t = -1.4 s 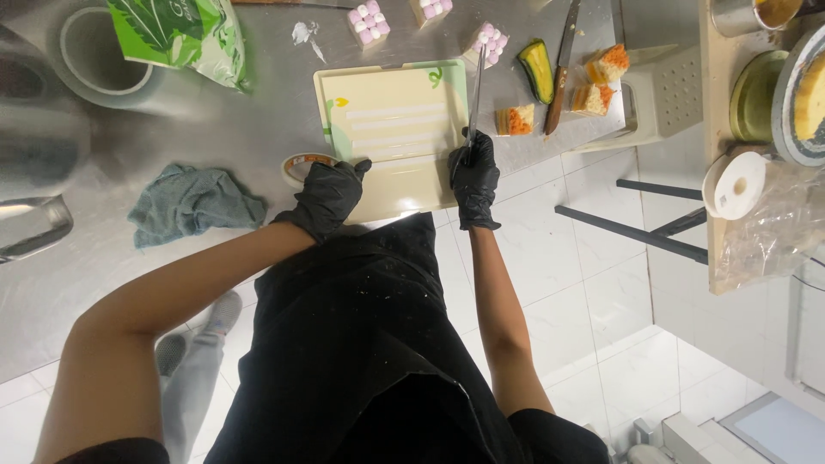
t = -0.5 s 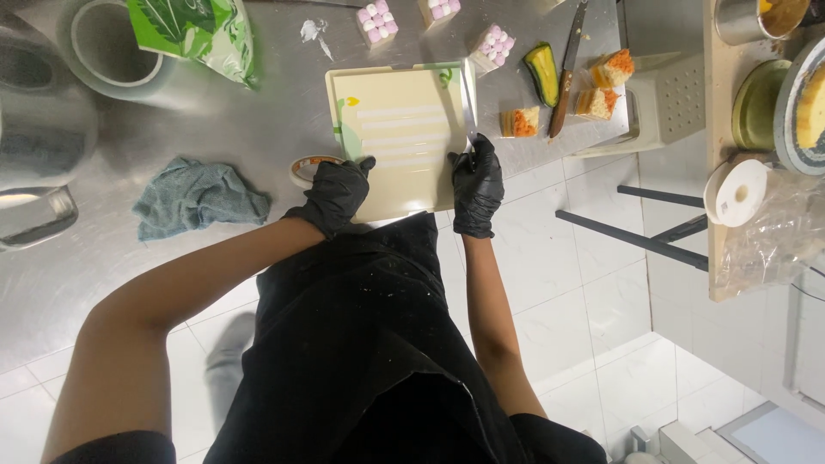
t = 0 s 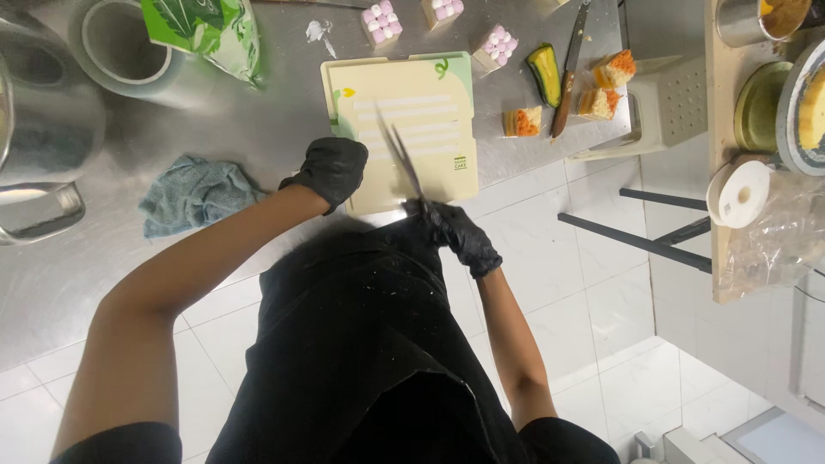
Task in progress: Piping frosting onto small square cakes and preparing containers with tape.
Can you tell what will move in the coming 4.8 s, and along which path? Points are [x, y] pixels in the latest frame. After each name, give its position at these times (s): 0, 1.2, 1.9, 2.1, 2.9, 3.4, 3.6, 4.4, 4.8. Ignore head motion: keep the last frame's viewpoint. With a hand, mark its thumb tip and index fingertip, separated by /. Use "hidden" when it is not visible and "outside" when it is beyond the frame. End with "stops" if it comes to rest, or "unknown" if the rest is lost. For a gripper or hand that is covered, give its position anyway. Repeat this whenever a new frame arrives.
black-handled scissors: [414, 183] [424, 195] [466, 113] [472, 112] [461, 117] [465, 136] [462, 143] [389, 209] [387, 212]
white tape backing strip: hidden [366, 173] [406, 164] [412, 165] [407, 165] [408, 164] [406, 164] [401, 163] [401, 160]
left hand: [350, 154]/[330, 155] [364, 184]/[358, 172] [353, 199]/[370, 166] [341, 178]/[380, 161] [353, 179]/[363, 159] [363, 170]/[349, 162] [364, 159]/[334, 165] [336, 162]/[329, 163] [340, 171]/[331, 169]
right hand: [428, 206]/[411, 202] [431, 211]/[406, 194] [451, 148]/[454, 129] [454, 148]/[462, 129] [455, 149]/[464, 134] [447, 162]/[472, 143] [448, 164]/[478, 141] [418, 219]/[393, 233] [408, 218]/[381, 228]

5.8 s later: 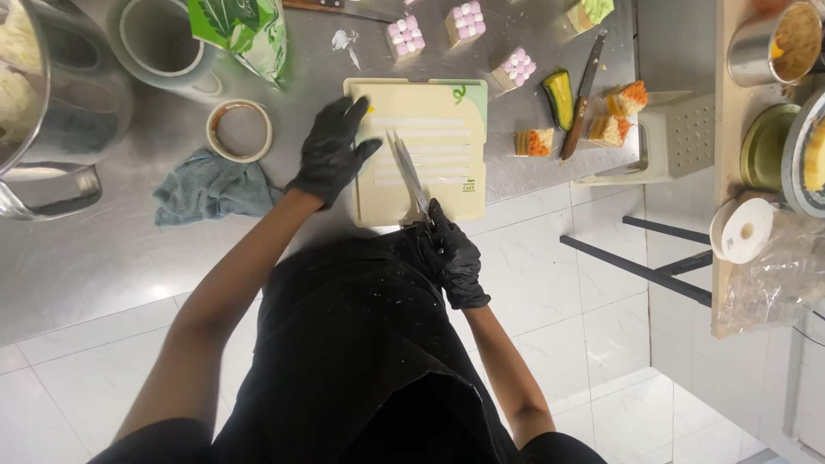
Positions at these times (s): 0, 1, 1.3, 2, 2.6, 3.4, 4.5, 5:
black-handled scissors: [420, 200] [274, 159] stops
wooden-handled knife: [583, 98] [583, 87] [592, 102] [306, 218] [409, 194] [394, 160] [370, 137] [364, 140]
blue-grey cloth: [214, 189] [214, 189] [214, 189] [222, 199] [162, 184] [191, 187] stops
left hand: [377, 150]/[359, 104] [368, 150]/[386, 91] [348, 148]/[354, 115] [211, 208]/[223, 171] [178, 183]/[138, 164] [367, 155]/[347, 99] stops
right hand: [422, 236]/[436, 200] [571, 133]/[569, 126] [570, 134]/[576, 130] [339, 225]/[344, 211] [413, 225]/[404, 203] [406, 187]/[400, 159] [373, 149]/[379, 113] [370, 149]/[377, 114]

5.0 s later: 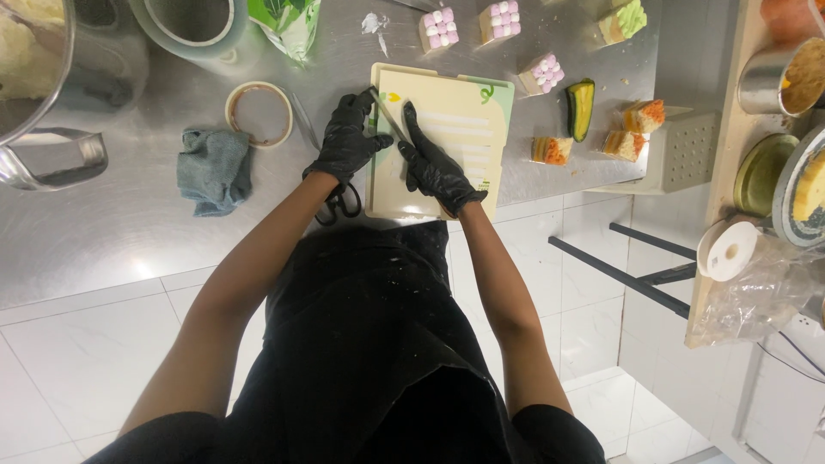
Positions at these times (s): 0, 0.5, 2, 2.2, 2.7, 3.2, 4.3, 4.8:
wooden-handled knife: [404, 138] [421, 153] [543, 196] [464, 209] [415, 165] [412, 163] [418, 167] [424, 175]
white tape backing strip: [449, 119] [449, 119] [611, 123] [424, 133] [370, 118] [320, 104] stops
left hand: [389, 142]/[373, 92] [390, 143]/[375, 95] [388, 140]/[371, 83] [411, 158]/[406, 87] [348, 112]/[321, 65] [385, 150]/[383, 108] stops
right hand: [401, 144]/[409, 106] [423, 153]/[418, 122] [572, 130]/[591, 101] [462, 153]/[444, 124] [404, 160]/[420, 120] [400, 157]/[413, 115] [411, 150]/[413, 116] [409, 148]/[407, 116]

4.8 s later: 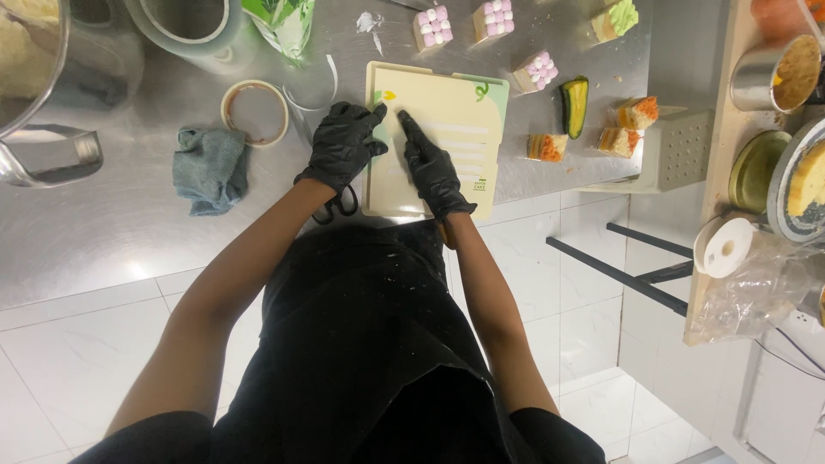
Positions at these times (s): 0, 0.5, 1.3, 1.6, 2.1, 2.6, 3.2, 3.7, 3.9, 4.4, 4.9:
wooden-handled knife: [423, 174] [522, 197] [403, 179] [408, 186] [411, 189] [428, 206] [413, 191] [413, 191] [415, 190] [460, 196] [394, 185]
white tape backing strip: [451, 129] [579, 138] [331, 103] stops
white tape backing strip: [459, 146] [459, 146] [459, 146] [459, 146] [459, 146] [459, 146] [459, 146] [459, 146] [440, 157] [427, 137] [390, 93]
left hand: [383, 153]/[382, 108] [381, 152]/[374, 112] [366, 175]/[358, 136] [375, 178]/[364, 130] [374, 179]/[363, 130] [375, 179]/[365, 133] [375, 179]/[365, 132] [376, 179]/[365, 132] [376, 178]/[366, 132] [377, 177]/[366, 130] [376, 177]/[367, 140]
right hand: [408, 147]/[406, 115] [546, 134]/[563, 103] [385, 168]/[398, 129] [393, 173]/[405, 132] [391, 173]/[394, 135] [407, 162]/[397, 141] [400, 177]/[398, 143] [394, 178]/[390, 137] [396, 174]/[388, 137] [448, 150]/[444, 120] [375, 139]/[365, 91]

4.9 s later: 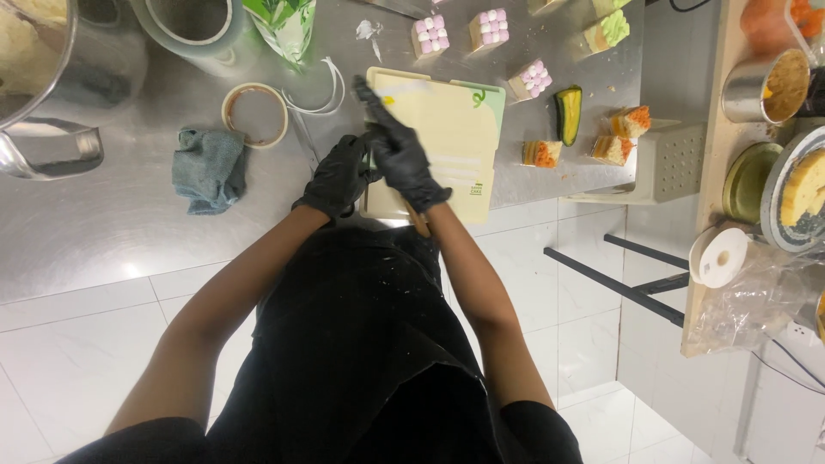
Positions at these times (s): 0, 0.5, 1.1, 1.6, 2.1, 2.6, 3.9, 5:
wooden-handled knife: [397, 180] [424, 185] [410, 190] [406, 193] [470, 203] [363, 154] [426, 215] [407, 193]
white tape backing strip: [393, 88] [335, 90] [335, 90] [335, 90] [335, 90] hidden hidden hidden
white tape backing strip: [454, 160] [454, 160] [454, 160] [431, 148] [494, 126] [356, 79] [344, 86] [344, 86]
right hand: [378, 135]/[369, 87] [400, 153]/[396, 119] [397, 183]/[403, 141] [391, 181]/[392, 143] [478, 150]/[489, 125] [344, 131]/[331, 93] [405, 176]/[401, 147] [396, 186]/[396, 149]

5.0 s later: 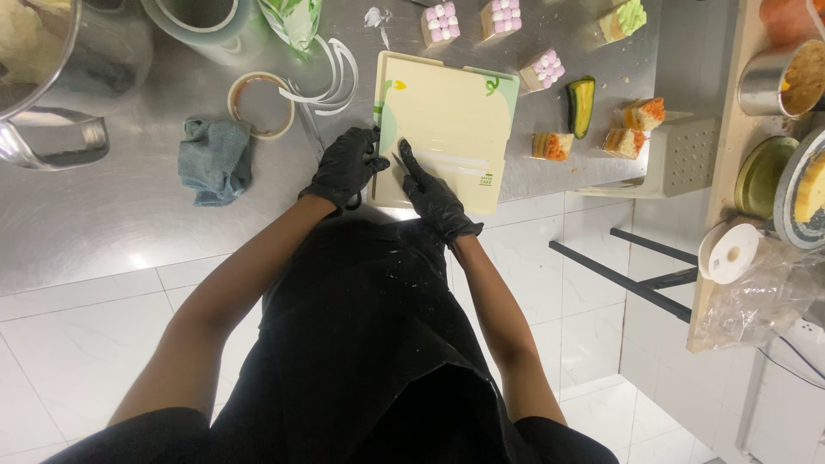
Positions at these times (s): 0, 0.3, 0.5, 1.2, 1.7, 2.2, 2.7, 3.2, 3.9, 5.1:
wooden-handled knife: [416, 188] [417, 192] [416, 195] [483, 173] [386, 148] [416, 202] [422, 208] [411, 209] [501, 188] hidden
white tape backing strip: [452, 160] [452, 160] [451, 160] [542, 134] [345, 78] hidden hidden hidden hidden hidden
white tape backing strip: [458, 171] [458, 171] [458, 171] [458, 171] [458, 171] [458, 171] [458, 171] [438, 170] [552, 122] hidden
right hand: [404, 180]/[405, 143] [402, 181]/[399, 143] [402, 180]/[399, 145] [496, 123]/[523, 93] [374, 141]/[366, 101] [401, 195]/[410, 155] [405, 187]/[405, 149] [392, 191]/[398, 153] [522, 143]/[550, 116] [510, 150]/[521, 121]

